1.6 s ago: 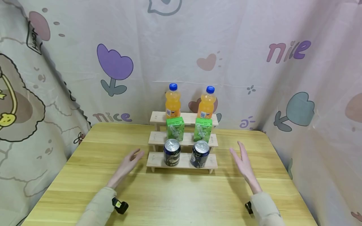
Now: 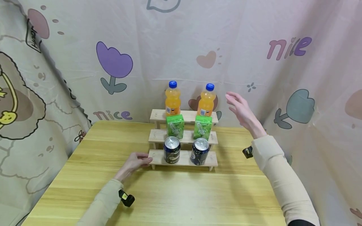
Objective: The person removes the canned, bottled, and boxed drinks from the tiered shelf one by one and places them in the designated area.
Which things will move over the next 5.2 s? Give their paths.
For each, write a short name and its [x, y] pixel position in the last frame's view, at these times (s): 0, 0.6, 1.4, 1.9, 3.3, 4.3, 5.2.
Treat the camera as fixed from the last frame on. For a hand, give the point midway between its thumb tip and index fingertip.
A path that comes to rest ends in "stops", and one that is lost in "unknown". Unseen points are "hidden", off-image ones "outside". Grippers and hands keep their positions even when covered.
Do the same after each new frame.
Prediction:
orange soda bottle with blue cap: [206, 102] [206, 102] [207, 102] [207, 102] [244, 112] [247, 133] [246, 137]
right hand: [225, 94] [211, 84] [203, 87] [203, 88] [245, 97] [247, 122] [248, 125]

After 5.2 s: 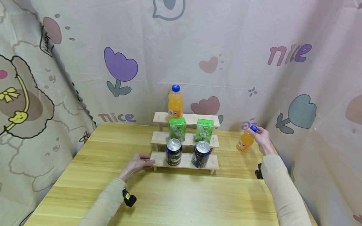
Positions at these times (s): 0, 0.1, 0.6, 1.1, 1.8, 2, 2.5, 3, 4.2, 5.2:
right hand: [250, 129] [250, 129] [252, 125] [248, 114] [223, 107] [214, 105] [197, 98] [182, 93] [168, 88] [171, 87]

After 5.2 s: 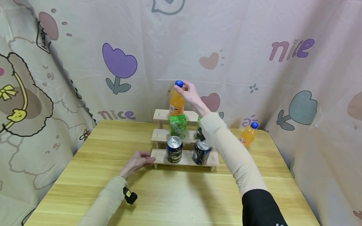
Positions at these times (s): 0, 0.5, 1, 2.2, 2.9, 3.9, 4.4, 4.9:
orange soda bottle with blue cap: [177, 100] [192, 92] [215, 93] [233, 121] [228, 133] stops
right hand: [171, 84] [189, 75] [215, 76] [232, 107] [229, 121] [231, 122] [232, 119] [222, 116]

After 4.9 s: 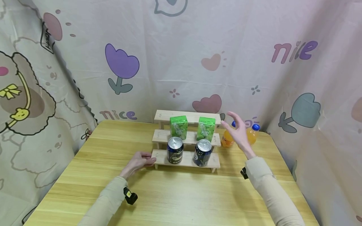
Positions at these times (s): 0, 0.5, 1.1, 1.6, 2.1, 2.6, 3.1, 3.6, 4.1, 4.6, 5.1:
green drink carton: [206, 129] [206, 129] [206, 129] [208, 130] [217, 131] [231, 137] [244, 144] [251, 148] [251, 150] stops
right hand: [223, 117] [208, 122] [205, 124] [207, 123] [218, 124] [232, 131] [245, 137] [251, 141] [252, 142] [251, 145] [256, 144]

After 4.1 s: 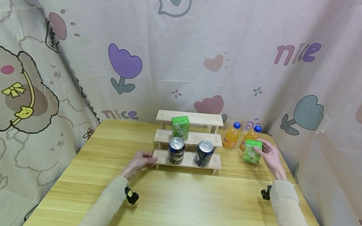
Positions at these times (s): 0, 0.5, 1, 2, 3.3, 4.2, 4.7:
right hand: [254, 144] [253, 147] [258, 146] [260, 147] [265, 141] [238, 127] [211, 123]

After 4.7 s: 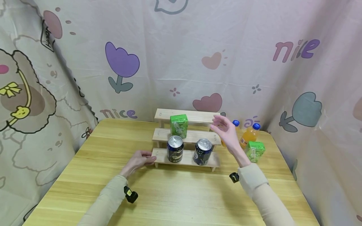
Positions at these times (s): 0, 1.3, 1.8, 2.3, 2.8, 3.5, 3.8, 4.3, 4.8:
green drink carton: [179, 126] [179, 127] [180, 127] [182, 126] [194, 121] [217, 125] [228, 129] [235, 136] [234, 143]
right hand: [210, 121] [181, 121] [178, 122] [182, 119] [197, 116] [224, 122] [234, 126] [240, 133] [237, 139]

